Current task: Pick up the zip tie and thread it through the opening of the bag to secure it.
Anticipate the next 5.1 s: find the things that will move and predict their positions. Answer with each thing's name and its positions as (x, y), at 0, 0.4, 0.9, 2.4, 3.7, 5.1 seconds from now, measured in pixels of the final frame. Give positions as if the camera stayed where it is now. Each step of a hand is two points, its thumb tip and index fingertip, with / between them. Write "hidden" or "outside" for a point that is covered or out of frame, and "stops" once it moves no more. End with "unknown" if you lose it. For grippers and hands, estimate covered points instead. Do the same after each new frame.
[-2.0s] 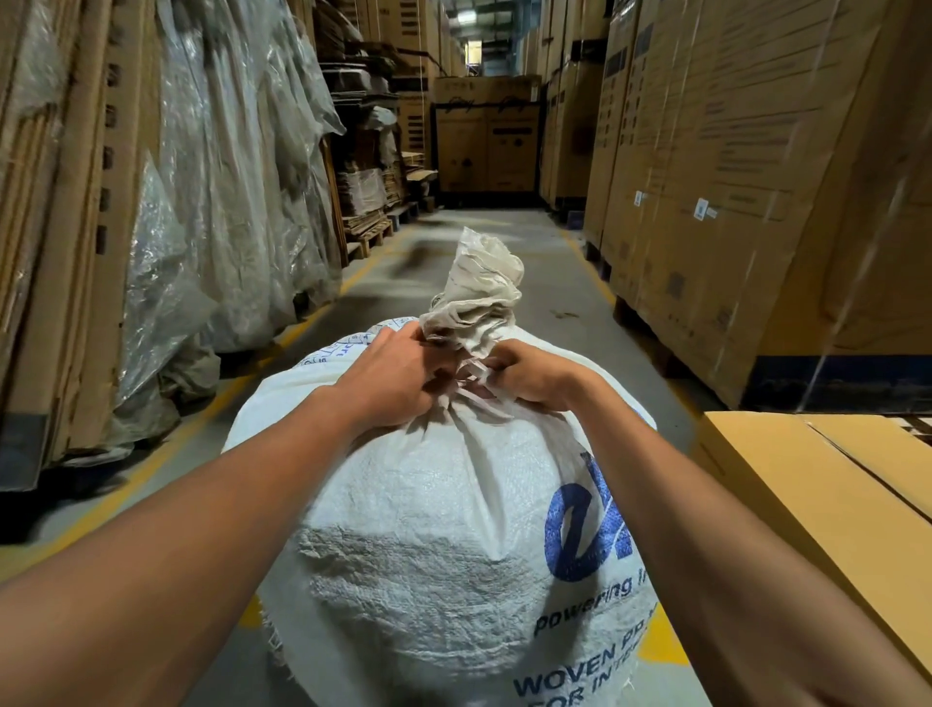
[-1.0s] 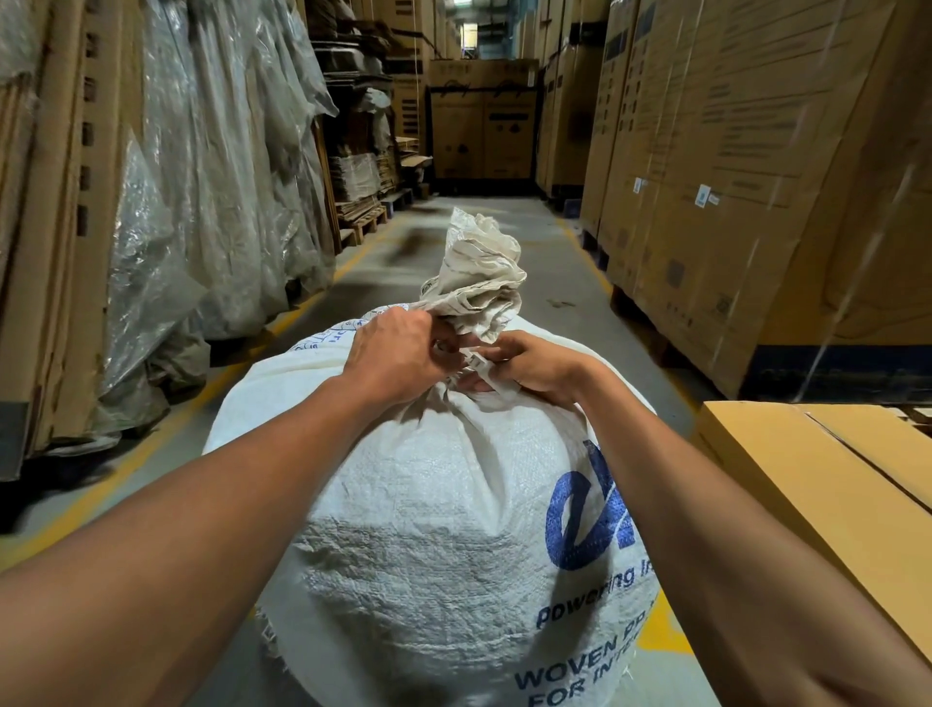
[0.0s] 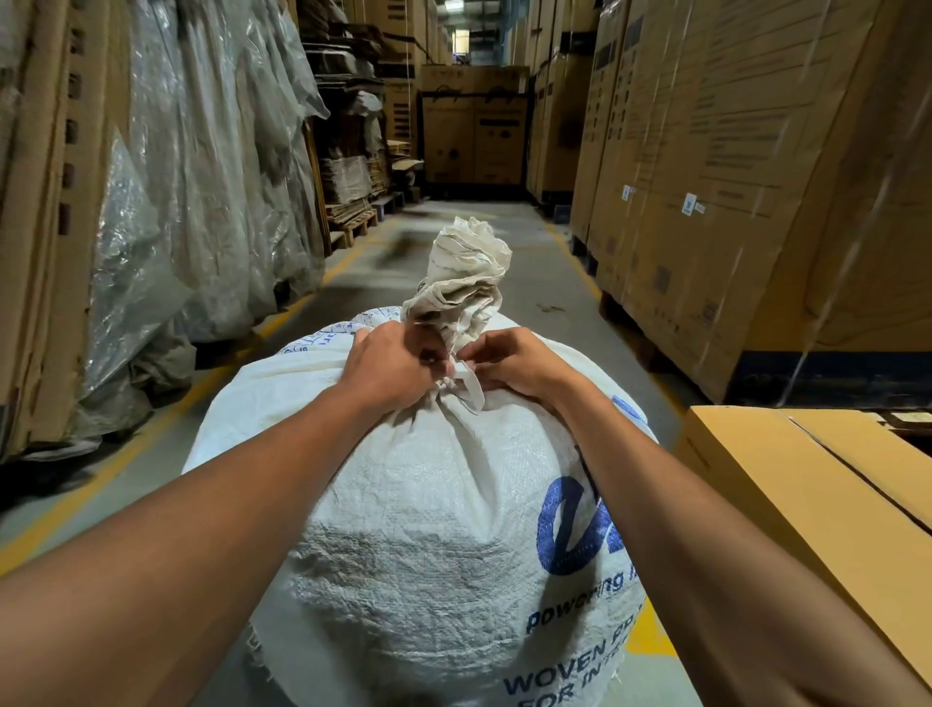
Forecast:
white tie strip: (463, 373) (450, 375) (449, 374) (432, 369) (400, 375) (391, 359)
left hand: (447, 361)/(444, 357) (441, 365)/(432, 367) (442, 369)/(439, 369) (412, 357)/(422, 353) (392, 363)/(399, 347) (348, 332)/(352, 326)
right hand: (474, 375)/(466, 364) (501, 369)/(456, 366) (479, 375)/(458, 367) (451, 381)/(429, 366) (450, 369)/(422, 365) (410, 366)/(432, 347)

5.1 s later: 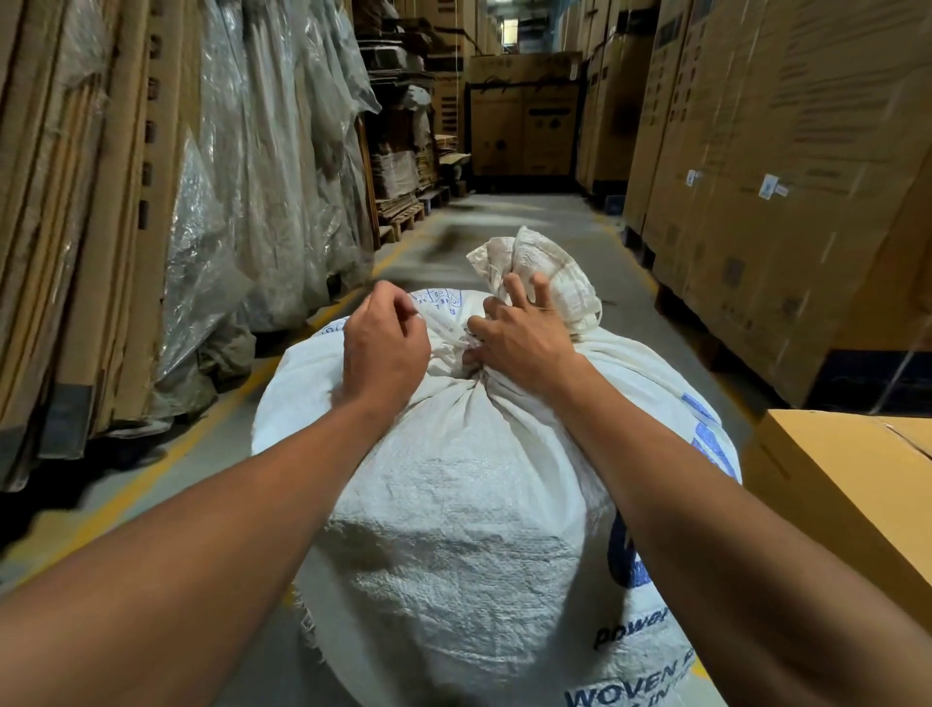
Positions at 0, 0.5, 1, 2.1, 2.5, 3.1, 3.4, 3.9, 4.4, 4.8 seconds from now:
white tie strip: (449, 350) (453, 339) (470, 349) (472, 338) stops
left hand: (406, 320)/(409, 315) (443, 310)/(428, 306) (456, 339)/(457, 335) (470, 344)/(464, 348) (470, 342)/(456, 345) (469, 342)/(452, 339) (470, 335)/(459, 337) (462, 347)/(464, 350) (466, 345)/(457, 348) (471, 342)/(465, 344)
right hand: (466, 358)/(488, 339) (465, 349)/(496, 336) (477, 353)/(499, 343) (485, 355)/(503, 348) (488, 355)/(505, 350) (485, 356)/(501, 348) (485, 351)/(502, 348) (479, 361)/(502, 347) (483, 355)/(503, 345) (486, 351)/(506, 348)

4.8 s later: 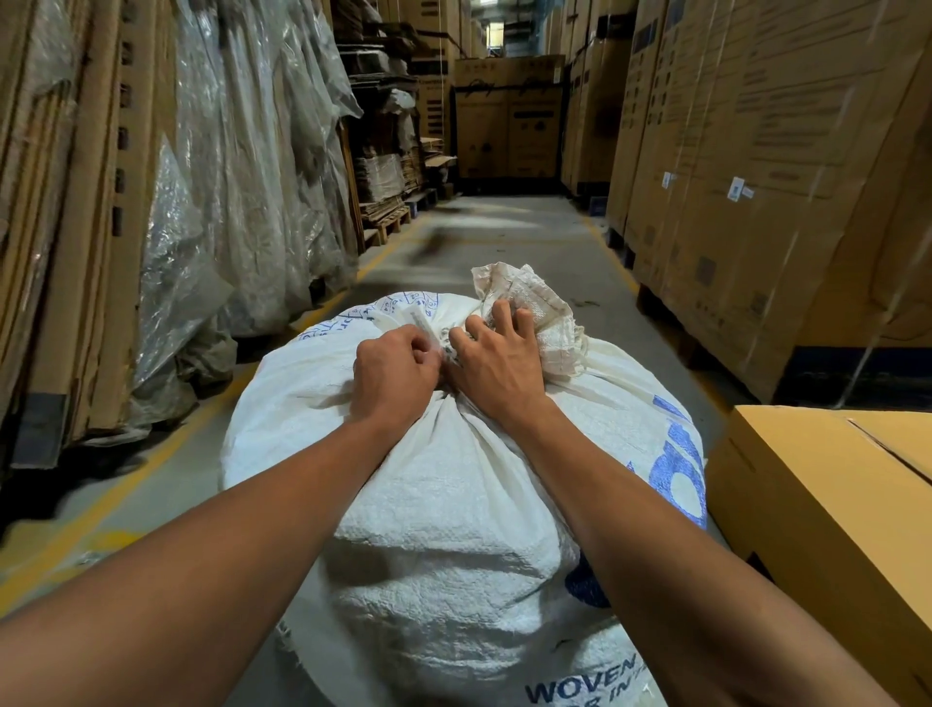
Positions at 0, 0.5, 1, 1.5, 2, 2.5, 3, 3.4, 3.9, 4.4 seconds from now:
white tie strip: (440, 344) (439, 344) (433, 349) (433, 348) (432, 343) (429, 348) (430, 355) (444, 368) stops
left hand: (436, 345)/(431, 347) (431, 348)/(433, 344) (433, 355)/(418, 339) (442, 359)/(433, 359) (439, 351)/(432, 350) (440, 360)/(430, 354) (452, 373)/(438, 365) (409, 367)/(437, 366) (444, 331)/(449, 342) (438, 348)/(441, 353)
right hand: (453, 353)/(472, 350) (448, 356)/(473, 348) (450, 357)/(469, 352) (447, 365)/(461, 351) (447, 362)/(463, 352) (449, 371)/(463, 357) (447, 304)/(424, 291) (443, 377)/(477, 336) (443, 396)/(459, 359) (440, 399)/(461, 366)

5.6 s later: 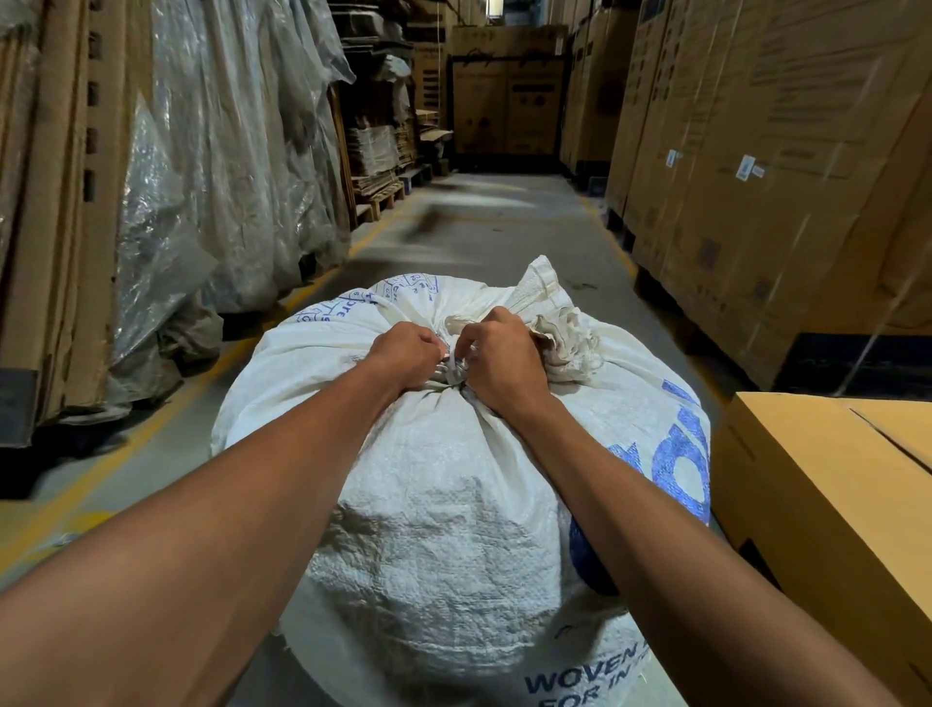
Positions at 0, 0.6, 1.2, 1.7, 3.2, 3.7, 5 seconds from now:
white tie strip: (451, 364) (450, 360) (455, 336) (468, 323) (430, 300) stops
left hand: (438, 348)/(447, 354) (434, 352)/(439, 351) (449, 331)/(458, 323) (466, 319)/(457, 321) (435, 231)/(406, 233) (429, 217)/(407, 212) (451, 245)/(460, 210)
right hand: (474, 363)/(455, 357) (473, 362)/(457, 354) (481, 329)/(475, 324) (454, 347)/(476, 323) (463, 295)/(461, 276) (425, 264)/(494, 193) (503, 236)/(463, 240)

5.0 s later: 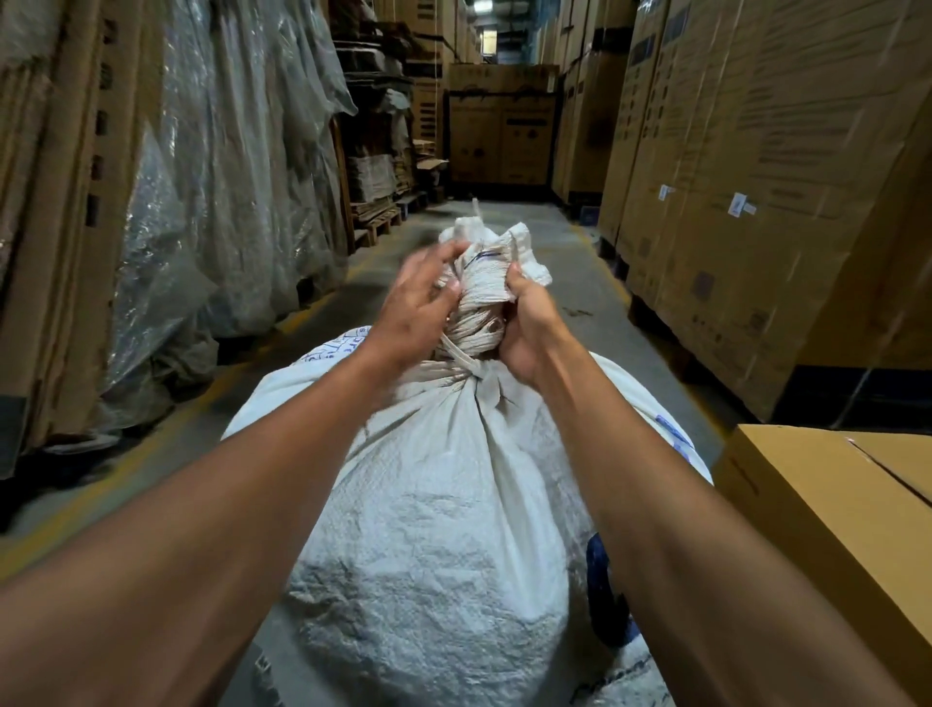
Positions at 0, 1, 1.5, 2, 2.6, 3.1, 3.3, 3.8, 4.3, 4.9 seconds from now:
white woven sack: (463, 507) (466, 516) (466, 516) (462, 516) (463, 504) (454, 477) (444, 463) (437, 301) outside hidden
white tie strip: (466, 361) (466, 361) (473, 405) (469, 411) (475, 377) (459, 262) (438, 202) hidden hidden hidden
left hand: (463, 281)/(471, 246) (442, 290)/(448, 292) (430, 408)/(441, 324) (465, 422)/(450, 322) (458, 368)/(460, 301) (436, 324)/(461, 244) (416, 289)/(445, 217) (395, 98)/outside outside unknown
right hand: (513, 271)/(472, 274) (491, 414)/(465, 285) (492, 397)/(470, 314) (497, 394)/(468, 322) (510, 359)/(483, 288) (504, 304)/(486, 236) (493, 276)/(476, 210) (502, 82)/outside outside unknown

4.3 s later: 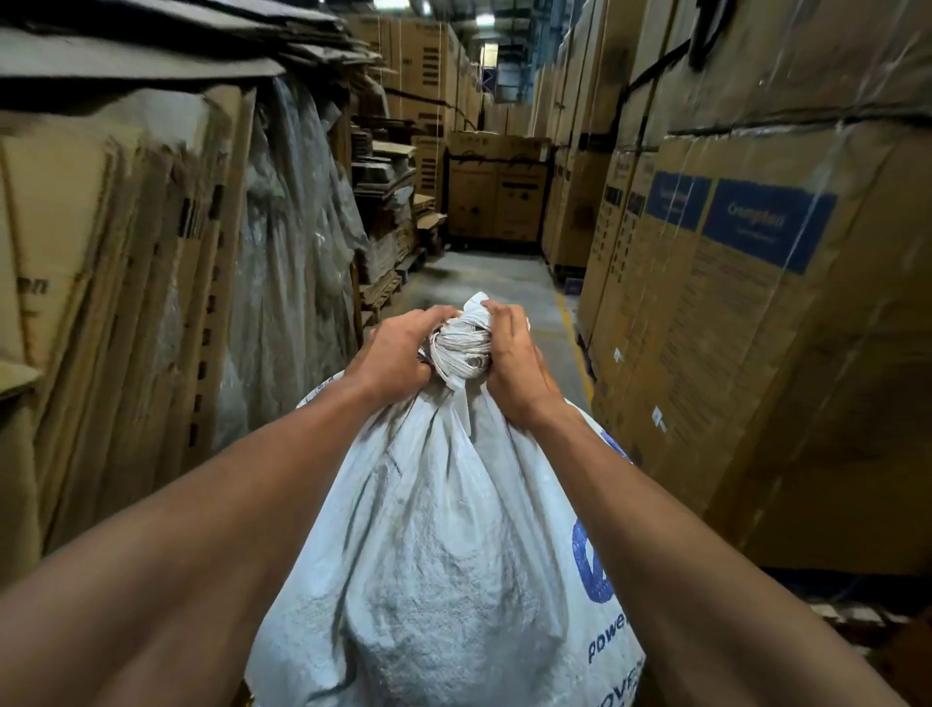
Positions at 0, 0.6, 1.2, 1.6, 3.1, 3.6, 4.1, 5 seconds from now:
white woven sack: (449, 522) (477, 217) (509, 150) (535, 159) (524, 194) (526, 187) (523, 192) (538, 197)
white tie strip: (457, 391) outside outside outside (531, 142) (532, 150) (531, 164) (542, 185)
left hand: (419, 372)/(454, 316) outside outside outside (526, 140)/(533, 118) (529, 144)/(535, 131) (527, 161)/(535, 148) (539, 181)/(548, 174)
right hand: (494, 365)/(483, 307) outside outside outside (547, 141)/(543, 118) (547, 150)/(543, 133) (546, 162)/(542, 148) (557, 187)/(554, 175)

